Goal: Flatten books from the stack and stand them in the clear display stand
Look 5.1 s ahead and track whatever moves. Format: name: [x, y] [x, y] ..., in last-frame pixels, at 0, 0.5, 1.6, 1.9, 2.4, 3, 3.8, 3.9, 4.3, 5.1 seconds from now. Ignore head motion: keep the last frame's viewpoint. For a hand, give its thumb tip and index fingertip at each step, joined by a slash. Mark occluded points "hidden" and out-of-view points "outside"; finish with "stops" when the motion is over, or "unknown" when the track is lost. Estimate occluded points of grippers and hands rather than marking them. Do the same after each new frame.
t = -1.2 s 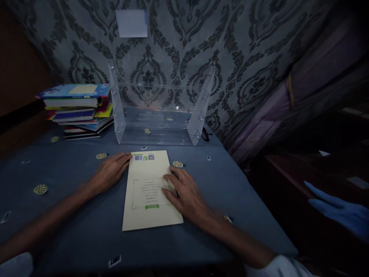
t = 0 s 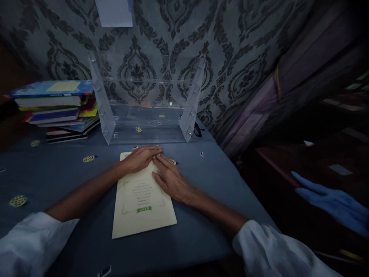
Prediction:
left hand: [155, 156]/[163, 151] [157, 162]/[164, 156] [158, 231]/[178, 221] [151, 208]/[167, 195] [124, 162]/[126, 152] [105, 198]/[119, 186] [106, 207]/[116, 189] [113, 204]/[122, 186] [125, 173]/[130, 162] [145, 163]/[147, 152]
right hand: [152, 173]/[150, 159] [158, 178]/[153, 164] [181, 262]/[165, 234] [180, 249]/[163, 230] [175, 232]/[164, 228] [117, 254]/[109, 247] [116, 183]/[112, 181] [117, 176]/[113, 175] [129, 161]/[122, 154] [156, 163]/[152, 154]

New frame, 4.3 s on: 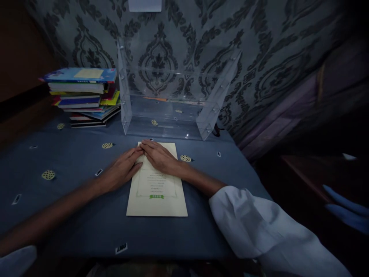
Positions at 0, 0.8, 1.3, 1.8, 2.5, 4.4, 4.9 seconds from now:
left hand: [142, 163]/[147, 153] [161, 156]/[162, 146] [169, 181]/[175, 164] [158, 230]/[176, 227] [133, 183]/[143, 170] [153, 162]/[159, 151] [157, 171]/[161, 156]
right hand: [145, 152]/[138, 145] [172, 158]/[167, 148] [177, 183]/[169, 166] [186, 244]/[173, 226] [188, 206]/[180, 203] unknown

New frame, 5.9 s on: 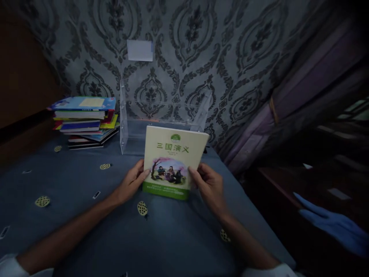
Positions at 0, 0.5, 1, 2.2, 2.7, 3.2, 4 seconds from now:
cream and green book: [172, 163] [162, 186] [162, 188] [162, 186] [162, 188] [161, 187] [161, 193]
left hand: [151, 169]/[155, 158] [143, 171]/[144, 166] [146, 172]/[148, 162] [182, 212]/[190, 199] [158, 175]/[157, 162] [157, 202]/[155, 177] [154, 171]/[151, 166]
right hand: [188, 166]/[192, 177] [175, 177]/[179, 180] [175, 179]/[171, 171] [185, 169]/[178, 166] [179, 175]/[172, 170] [156, 180]/[152, 170] [168, 187]/[168, 171]

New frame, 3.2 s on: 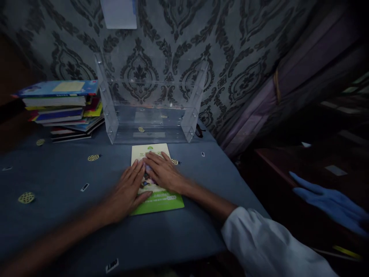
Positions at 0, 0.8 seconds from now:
left hand: [149, 190]/[147, 165] [143, 159]/[141, 155]
right hand: [148, 168]/[143, 158] [160, 174]/[160, 158]

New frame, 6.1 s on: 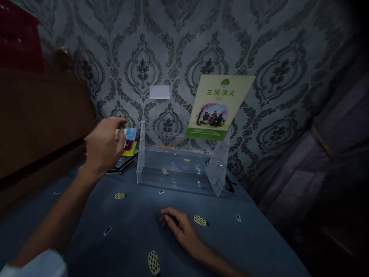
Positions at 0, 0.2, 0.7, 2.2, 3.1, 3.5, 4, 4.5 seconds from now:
blue book with wave artwork: [128, 134] [111, 134] [106, 139] [168, 251] [166, 253] [166, 254] stops
left hand: [125, 134]/[129, 126] [133, 141]/[131, 136] [114, 148]/[119, 139] outside/[165, 260] [163, 219]/[164, 203] [175, 218]/[177, 203] [183, 216]/[189, 206] [176, 211]/[180, 202]
right hand: [164, 214]/[158, 215] [166, 212]/[160, 214] [167, 213]/[161, 214] [188, 222]/[182, 214] [187, 225]/[180, 213] [188, 226]/[180, 213] [189, 225]/[179, 212] [182, 218]/[178, 201]

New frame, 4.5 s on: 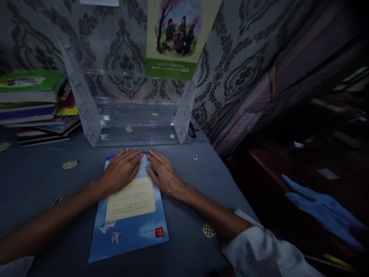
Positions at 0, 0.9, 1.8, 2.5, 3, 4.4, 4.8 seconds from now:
blue book with wave artwork: [129, 201] [129, 197] [130, 197] [127, 203] [127, 202] [128, 194] [125, 185]
left hand: [139, 164]/[145, 155] [149, 182]/[159, 174] [156, 255]/[172, 231] [151, 256]/[167, 248] [132, 247]/[150, 232] [114, 182]/[119, 163] [85, 204]/[109, 183]
right hand: [146, 168]/[142, 155] [153, 161]/[145, 154] [152, 177]/[145, 167] [167, 237]/[152, 225] [164, 246]/[151, 232] [148, 196]/[156, 163] [164, 170]/[154, 164]

